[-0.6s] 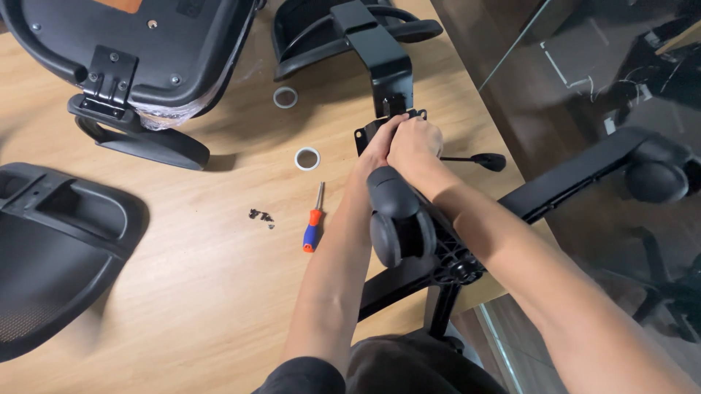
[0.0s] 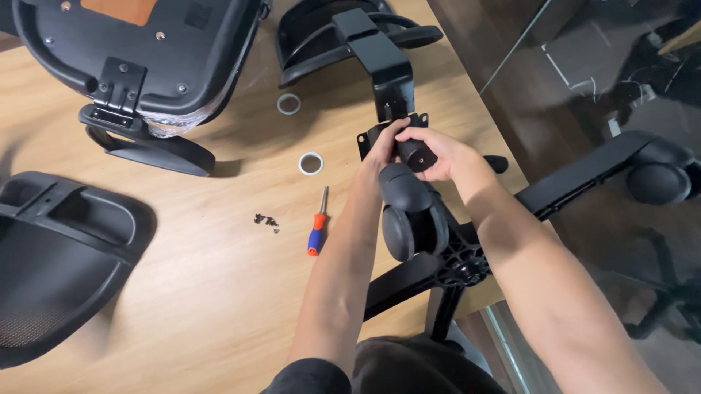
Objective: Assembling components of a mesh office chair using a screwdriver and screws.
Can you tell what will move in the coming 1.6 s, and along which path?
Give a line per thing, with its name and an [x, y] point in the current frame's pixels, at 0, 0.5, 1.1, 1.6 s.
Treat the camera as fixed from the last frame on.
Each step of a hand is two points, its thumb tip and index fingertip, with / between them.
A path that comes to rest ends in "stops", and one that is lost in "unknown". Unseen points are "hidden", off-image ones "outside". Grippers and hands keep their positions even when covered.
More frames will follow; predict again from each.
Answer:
black cylindrical tension knob: [416, 154] [416, 152] [416, 150] [418, 140]
left hand: [406, 118]/[410, 130] [407, 116]/[416, 122] [410, 115]/[415, 126] [419, 118]/[427, 126]
right hand: [399, 135]/[396, 142] [397, 146]/[406, 139] [402, 134]/[399, 141] [406, 160]/[421, 155]

